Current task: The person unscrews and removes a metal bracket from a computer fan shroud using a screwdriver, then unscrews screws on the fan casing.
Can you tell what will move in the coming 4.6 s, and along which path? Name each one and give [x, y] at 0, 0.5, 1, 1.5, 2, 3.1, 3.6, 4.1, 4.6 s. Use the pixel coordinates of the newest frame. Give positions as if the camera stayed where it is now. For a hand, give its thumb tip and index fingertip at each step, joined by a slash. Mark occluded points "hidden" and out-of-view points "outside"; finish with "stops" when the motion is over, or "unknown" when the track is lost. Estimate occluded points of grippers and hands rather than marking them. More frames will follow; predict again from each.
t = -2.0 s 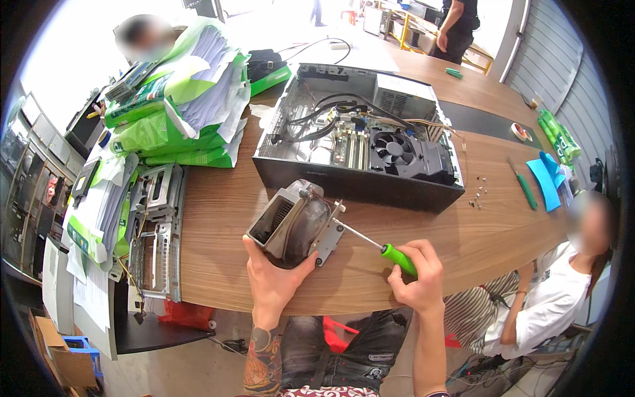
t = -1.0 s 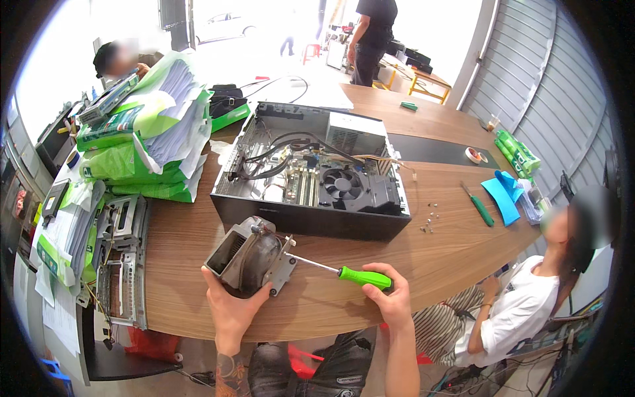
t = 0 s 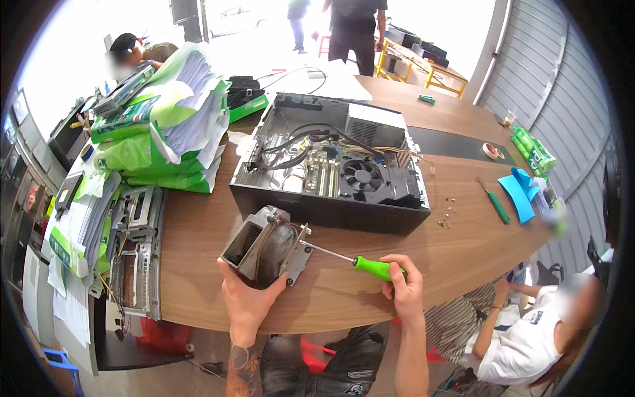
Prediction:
small screw: [302, 242] [308, 243] [307, 242] [302, 242] [295, 242] [311, 248] [308, 253] [306, 258] [310, 253]
left hand: [283, 273]/[237, 254] [287, 272]/[242, 251] [286, 272]/[239, 251] [286, 273]/[230, 246] [272, 273]/[211, 249] [287, 268]/[232, 242] [284, 272]/[226, 248] [284, 271]/[229, 246] unknown
right hand: [390, 265]/[385, 258] [380, 280]/[387, 252] [393, 266]/[384, 255] [384, 274]/[387, 256] [371, 276]/[375, 252] [384, 273]/[385, 257] [386, 273]/[387, 259] [384, 274]/[385, 260] [391, 271]/[392, 258]

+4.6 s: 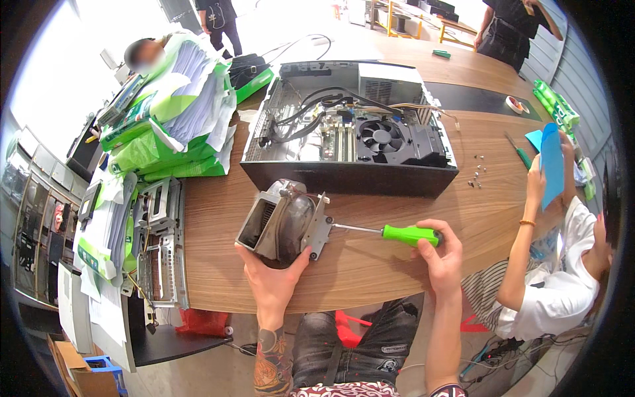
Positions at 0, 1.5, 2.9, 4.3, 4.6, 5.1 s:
green-handled screwdriver: [387, 232] [379, 243] stops
small screw: [332, 225] [367, 235] stops
right hand: [419, 239]/[420, 225] [416, 253]/[414, 230] [394, 257]/[400, 235] [414, 243]/[408, 235] [412, 248]/[412, 227] [422, 239]/[406, 233]

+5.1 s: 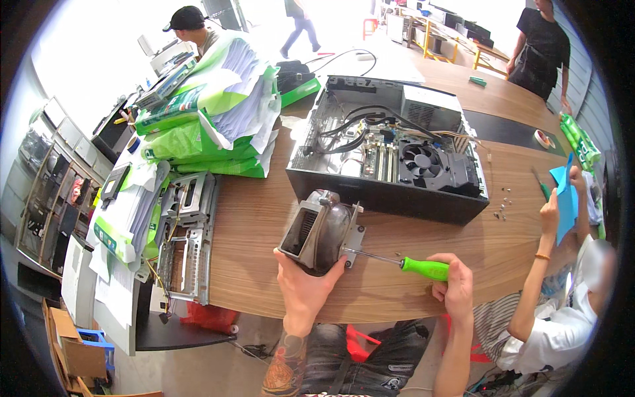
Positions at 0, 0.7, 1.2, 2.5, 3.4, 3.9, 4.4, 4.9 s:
right hand: [448, 263]/[433, 256] [439, 271]/[435, 252] [437, 267]/[433, 252] [431, 274]/[438, 251] [436, 270]/[440, 245] [429, 276]/[434, 248] [433, 272]/[437, 252] [432, 279]/[436, 259]

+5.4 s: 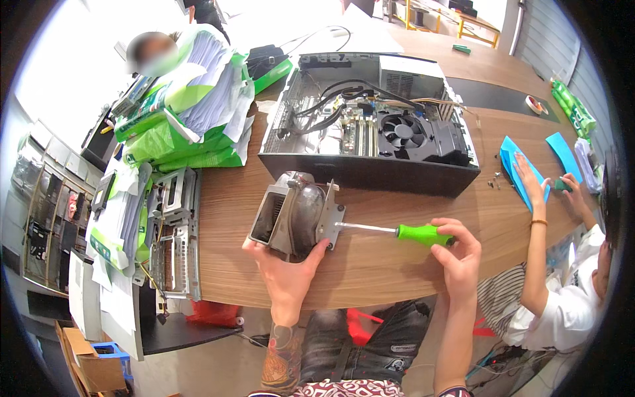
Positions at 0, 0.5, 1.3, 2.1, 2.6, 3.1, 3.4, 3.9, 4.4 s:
green-handled screwdriver: [400, 232] [409, 221] [419, 221] stops
blower fan with metal bracket: [296, 216] [305, 214] [312, 214] [307, 215] [307, 215] [286, 209] [264, 207] [267, 216] [275, 218]
small screw: [337, 224] [346, 203] hidden hidden [375, 256] stops
left hand: [323, 242]/[266, 221] [303, 242]/[314, 232] [311, 242]/[311, 234] [370, 261]/[374, 253] [318, 233]/[291, 186] [291, 221]/[250, 167] [264, 220]/[216, 172] [252, 218]/[219, 178] [276, 226]/[267, 223]
right hand: [432, 252]/[437, 233] [437, 241]/[442, 224] [434, 240]/[442, 223] [436, 237]/[442, 223] [439, 236]/[445, 222] stops

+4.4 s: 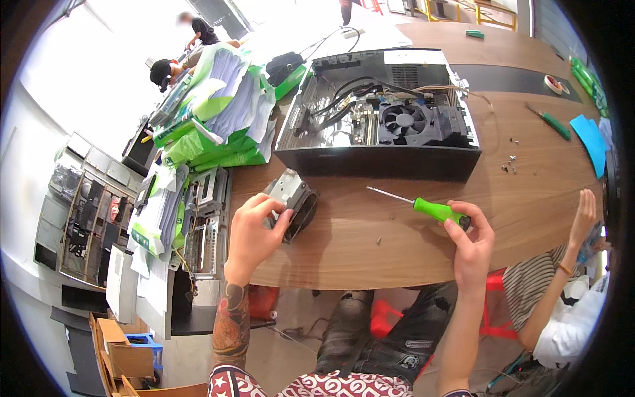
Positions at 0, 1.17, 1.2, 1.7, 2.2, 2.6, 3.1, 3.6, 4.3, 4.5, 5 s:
blower fan with metal bracket: [289, 206] [281, 228] [280, 229] [261, 239] [258, 238] stops
left hand: [290, 213]/[283, 210] [249, 232]/[245, 234] [251, 237]/[245, 238] [232, 270]/[228, 269] [262, 264]/[246, 247] [263, 256]/[259, 244] [263, 258]/[259, 243] [264, 270]/[250, 252] [249, 278]/[249, 269] [254, 277]/[252, 268] [255, 273]/[252, 266]
right hand: [448, 224]/[451, 208] [448, 226]/[453, 210] [448, 226]/[453, 210] [457, 228]/[462, 211] [456, 227]/[461, 210] [453, 227]/[458, 213] [451, 224]/[452, 215] [375, 247]/[374, 236] [271, 253]/[270, 239] [271, 250]/[268, 238] [270, 248]/[265, 234]

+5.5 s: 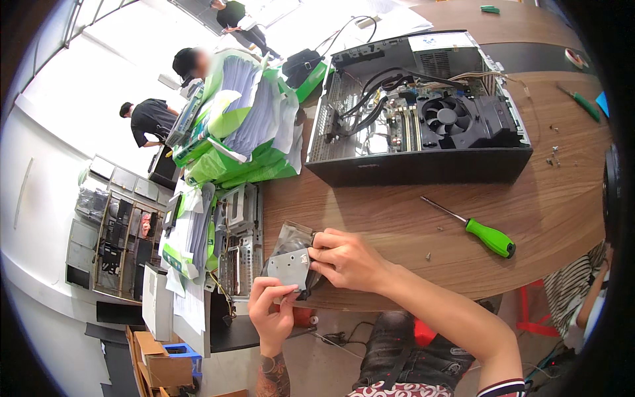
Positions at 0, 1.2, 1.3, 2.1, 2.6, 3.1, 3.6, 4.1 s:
left hand: [296, 292]/[292, 287] [294, 292]/[286, 289] [296, 292]/[290, 289] [299, 286]/[281, 287] [301, 289]/[283, 286] [307, 284]/[297, 287] [305, 290]/[305, 288] [309, 291]/[298, 291]
right hand: [312, 267]/[311, 257] [306, 265]/[301, 253] [308, 265]/[302, 253] [317, 252]/[306, 243] [311, 265]/[306, 253] [318, 264]/[305, 247] [327, 263]/[301, 245] [320, 266]/[308, 255]

